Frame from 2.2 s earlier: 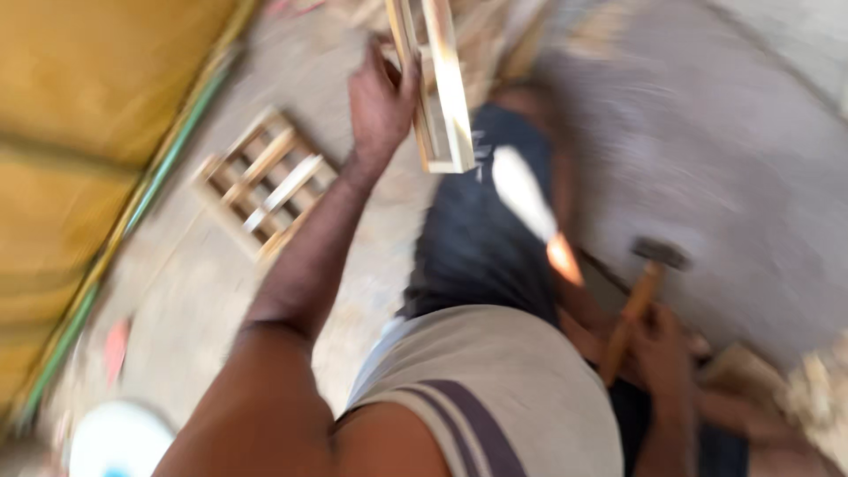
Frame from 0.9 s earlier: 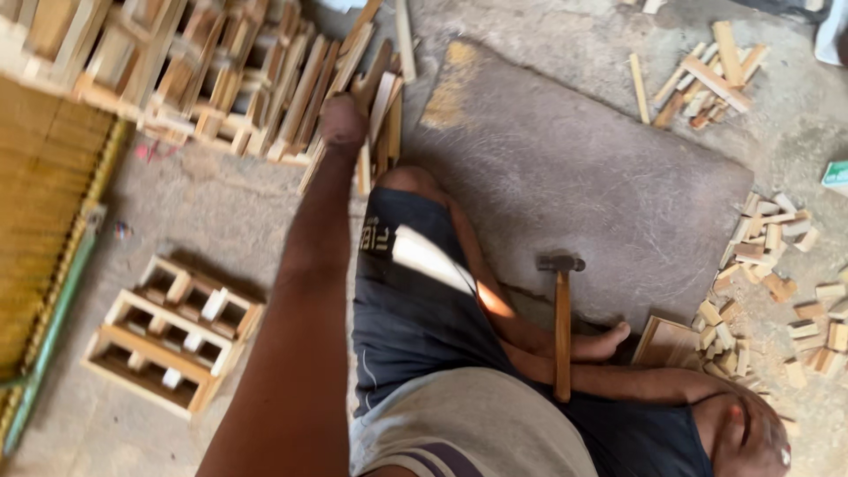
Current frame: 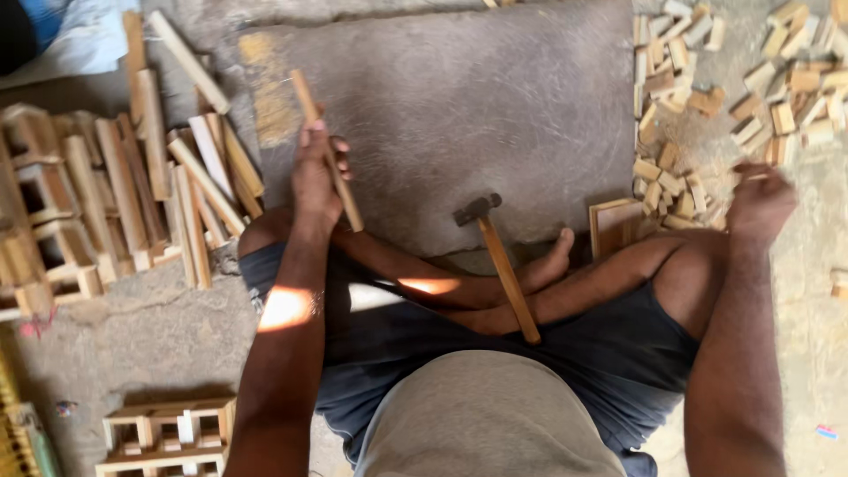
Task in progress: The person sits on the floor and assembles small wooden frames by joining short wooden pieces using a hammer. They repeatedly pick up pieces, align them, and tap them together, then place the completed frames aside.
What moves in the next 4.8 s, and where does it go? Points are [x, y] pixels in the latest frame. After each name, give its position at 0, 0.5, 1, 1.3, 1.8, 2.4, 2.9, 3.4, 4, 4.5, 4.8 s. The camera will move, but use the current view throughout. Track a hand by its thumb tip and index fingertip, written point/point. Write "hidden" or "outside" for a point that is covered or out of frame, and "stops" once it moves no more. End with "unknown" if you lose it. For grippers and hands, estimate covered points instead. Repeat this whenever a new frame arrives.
long brown wooden strip: [327, 151] [321, 151] [330, 154] [338, 113] [352, 159] [344, 158] [341, 106] [356, 161] [342, 111] [370, 180] [369, 181]
small brown wooden block: hidden [710, 98] [784, 80] [686, 114] [479, 228] [476, 210] [445, 180] [448, 169] [449, 173] [435, 181] [440, 177]
left hand: [320, 129]/[329, 112] [293, 126]/[321, 128] [303, 128]/[327, 128] [308, 109]/[341, 112] [316, 123]/[336, 107] [303, 120]/[318, 103] [339, 110]/[330, 80] [301, 109]/[328, 84] [357, 116]/[344, 88] [430, 190]/[431, 161] [426, 190]/[427, 164]
right hand: [755, 179]/[751, 197] [719, 123]/[731, 109] [794, 85]/[780, 71] [699, 122]/[691, 93] [483, 214]/[481, 207] [481, 211]/[482, 208] [443, 190]/[443, 165] [449, 176]/[456, 151] [446, 186]/[446, 166] [433, 187]/[434, 169] [430, 189]/[432, 170]

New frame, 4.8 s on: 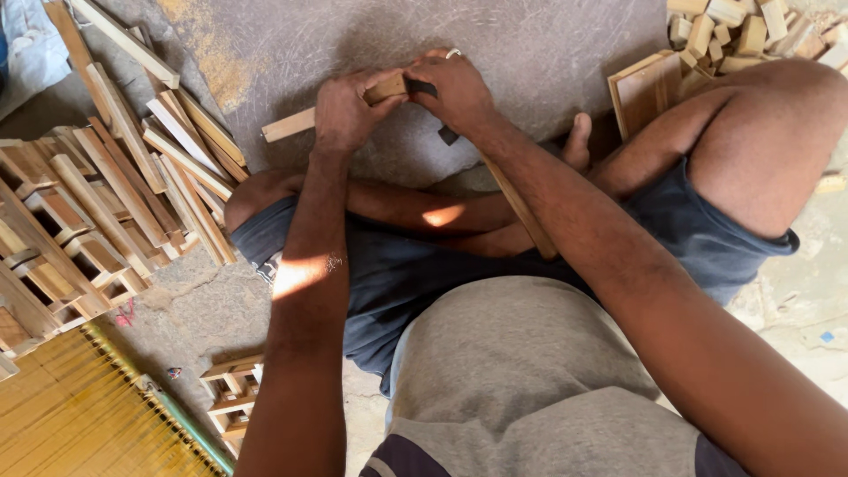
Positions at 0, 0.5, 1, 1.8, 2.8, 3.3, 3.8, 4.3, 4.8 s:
hammer with wooden handle: [510, 193] [510, 193] [510, 193] [510, 193] [475, 85] [515, 179] stops
long brown wooden strip: [335, 110] [298, 41] [288, 62] [347, 95] [306, 120] [407, 89] [464, 73] [99, 126] [96, 150]
small brown wooden block: [399, 89] [411, 80] [390, 90] [421, 82] [378, 61] [352, 50] [293, 91] [166, 179] [188, 191]
small pale wooden block: hidden hidden hidden hidden hidden hidden outside [462, 62] [348, 146]
left hand: [404, 103]/[397, 71] [333, 33]/[314, 7] [355, 56]/[337, 36] [420, 98]/[411, 65] [410, 98]/[398, 70] [310, 84]/[300, 98] [360, 97]/[343, 70] [214, 59]/[202, 16] [217, 46]/[201, 16]
right hand: [410, 100]/[407, 75] [426, 76]/[417, 77] [423, 96]/[415, 92] [424, 95]/[420, 69] [490, 130]/[499, 108] [687, 39]/[704, 7] outside [510, 36]/[488, 23] [420, 126]/[408, 112]

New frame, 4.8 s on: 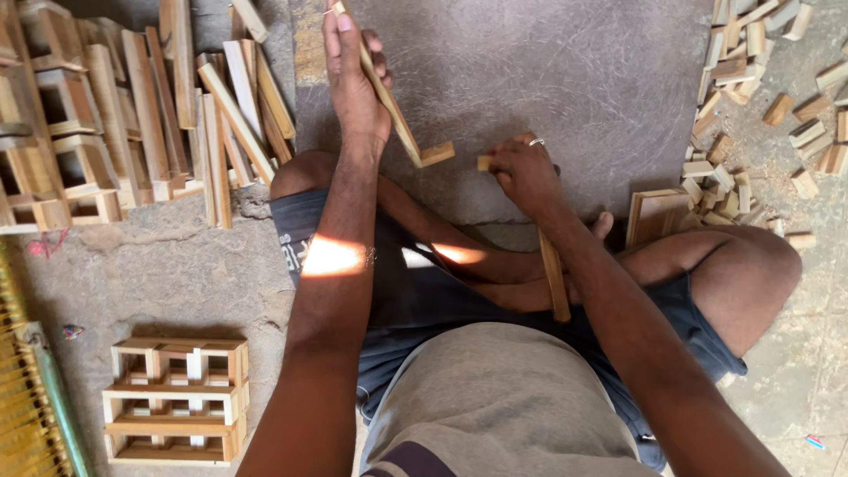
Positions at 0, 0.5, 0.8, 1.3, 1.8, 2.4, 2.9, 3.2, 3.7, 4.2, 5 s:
hammer with wooden handle: [550, 252] [550, 252] [550, 252] [562, 186] [543, 163] [544, 252] [546, 236] [557, 256] [557, 256] [557, 256] [577, 182]
long brown wooden strip: [379, 86] [450, 105] [513, 108] [556, 116] [540, 124] [478, 162] [444, 159] [444, 159] [444, 159] [460, 127] [468, 124]
small brown wooden block: [437, 154] hidden hidden hidden hidden [559, 165] [511, 170] [511, 170] hidden hidden hidden
small pale wooden block: [488, 163] [508, 117] [539, 121] hidden hidden [397, 144] [377, 146] [377, 146] [377, 146] [380, 120] hidden
long pale yellow wooden strip: [236, 122] [236, 122] [236, 122] [236, 122] [236, 122] [236, 122] [185, 110] [290, 79] [555, 154] [439, 100] [457, 112]
left hand: [349, 31]/outside [477, 134]/[478, 102] [480, 139]/[483, 110] [482, 136]/[484, 111] [492, 126]/[488, 101] [364, 117]/[363, 113] [234, 118]/[220, 142] [312, 85]/[301, 64] [499, 128]/[465, 89] [504, 114]/[491, 91] [501, 123]/[498, 98]
right hand: [488, 167]/[485, 152] [477, 134]/[479, 109] [476, 137]/[479, 113] [551, 218]/[565, 201] [550, 206]/[560, 195] [531, 256]/[538, 249] [537, 246]/[553, 229] [551, 237]/[555, 213] [555, 211]/[558, 190] [560, 223]/[564, 206] [542, 193]/[548, 177]

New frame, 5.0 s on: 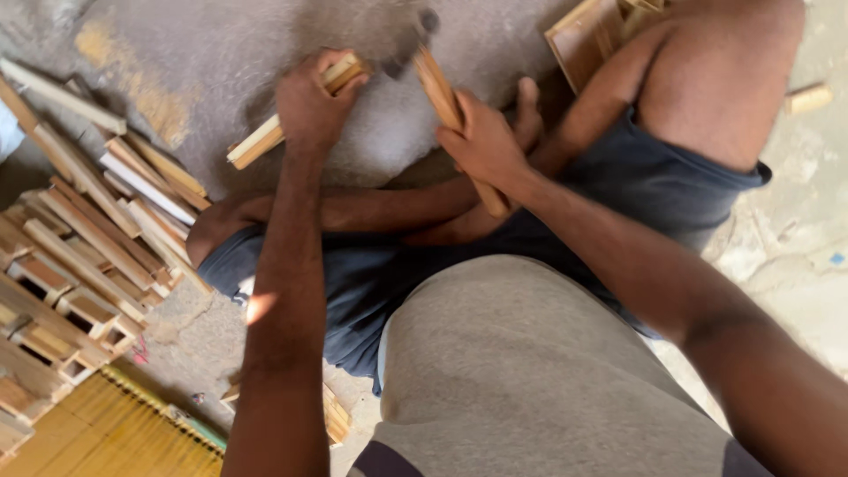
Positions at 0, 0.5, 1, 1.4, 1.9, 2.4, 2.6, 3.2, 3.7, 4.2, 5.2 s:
hammer with wooden handle: [448, 113] [481, 102] [472, 89] [456, 86] [443, 120] [448, 103] [437, 85] [465, 62] [476, 134] stops
rectangular wooden frame with orange-brown side: [257, 467] [257, 467] [257, 467] [257, 467] hidden hidden hidden hidden hidden hidden [316, 452]
rectangular wooden frame with pale side: [249, 415] [249, 415] [249, 415] [249, 415] [249, 415] [249, 415] [249, 415] [249, 415] [249, 415] [249, 415] [290, 406]
long brown wooden strip: [302, 122] [302, 111] [286, 86] [291, 92] [301, 109] [295, 111] [300, 107] [302, 102] [408, 128] [238, 391] [285, 385]
small brown wooden block: hidden hidden hidden hidden hidden hidden hidden hidden [282, 58] [170, 452] hidden
small pale wooden block: hidden hidden hidden hidden hidden hidden hidden hidden [414, 252] [310, 386] hidden
long pale yellow wooden strip: [294, 111] [296, 101] [269, 100] [293, 107] [302, 121] [302, 120] [306, 117] [306, 116] [352, 165] [240, 442] hidden
left hand: [367, 80]/[347, 58] [374, 80]/[339, 27] [248, 69]/[237, 44] [335, 82]/[301, 42] [374, 89]/[363, 65] [369, 87]/[353, 69] [370, 87]/[354, 68] [377, 83]/[346, 33] [307, 141]/[280, 77] [244, 411]/[226, 429] [283, 407]/[291, 452]
right hand: [438, 133]/[443, 109] [449, 140]/[447, 124] [482, 139]/[497, 132] [451, 106]/[471, 121] [444, 144]/[456, 149] [437, 136]/[449, 136] [435, 128]/[449, 119] [468, 118]/[480, 105] [374, 203]/[375, 153] [355, 325]/[336, 306] [454, 228]/[433, 198]

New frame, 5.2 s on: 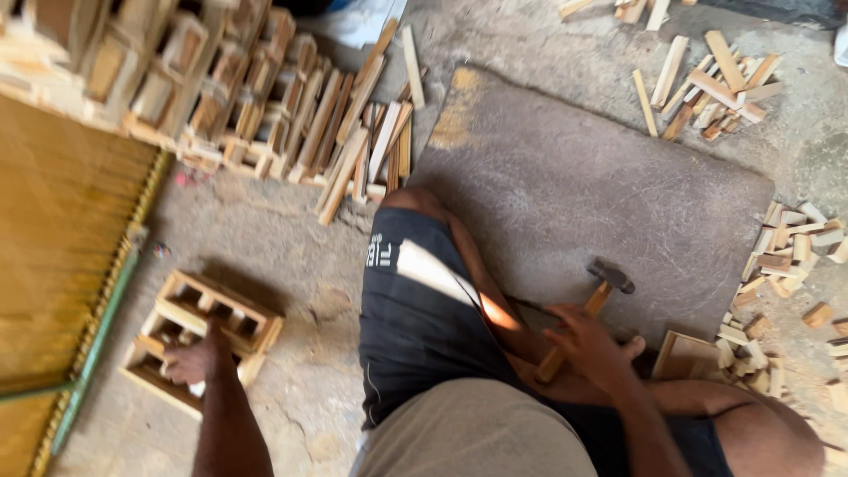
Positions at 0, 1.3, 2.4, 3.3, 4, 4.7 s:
rectangular wooden frame with orange-brown side: [172, 379] outside stops
rectangular wooden frame with pale side: [212, 318] outside outside stops
long brown wooden strip: [232, 299] outside stops
long whitish wooden strip: hidden hidden hidden [511, 170] [523, 183] [521, 173]
left hand: [214, 312]/[158, 353] [501, 30]/outside [353, 122]/[352, 118] [523, 139]/[535, 148] [531, 148]/[542, 147] [522, 125]/[526, 113]
right hand: [550, 334]/[553, 306] [639, 300]/[638, 290] [654, 313]/[661, 302] [729, 308]/[727, 299] [831, 305]/[847, 297] [568, 247]/[575, 233]

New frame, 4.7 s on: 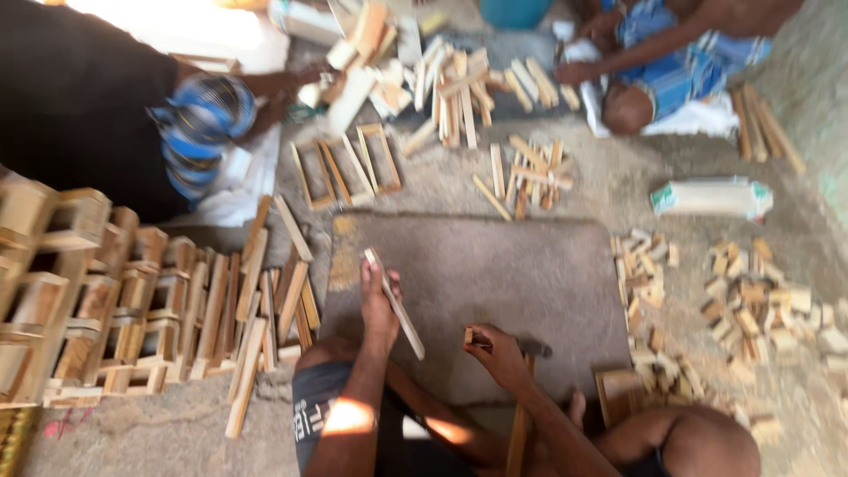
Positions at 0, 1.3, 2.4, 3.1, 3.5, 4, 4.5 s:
hammer with wooden handle: [522, 408] [522, 408] [587, 406] [599, 399] [544, 379] [529, 427] [529, 427]
long whitish wooden strip: [395, 305] [407, 324] [414, 330] [401, 329] [401, 309] [429, 341] [448, 341]
small tan wooden block: [469, 338] [460, 331] hidden hidden hidden [396, 306] [413, 310]
small cream wooden block: hidden hidden hidden hidden hidden [722, 368] [666, 327]
left hand: [375, 267]/[376, 254] [458, 337]/[457, 315] [462, 340]/[461, 321] [451, 329]/[443, 287] [398, 280]/[389, 258] [403, 314]/[388, 301] [471, 349]/[477, 331]
right hand: [468, 348]/[469, 331] [459, 340]/[460, 325] [532, 392]/[538, 397] [518, 398]/[521, 382] [539, 420]/[539, 420] [715, 353]/[730, 356] [684, 333]/[665, 317]

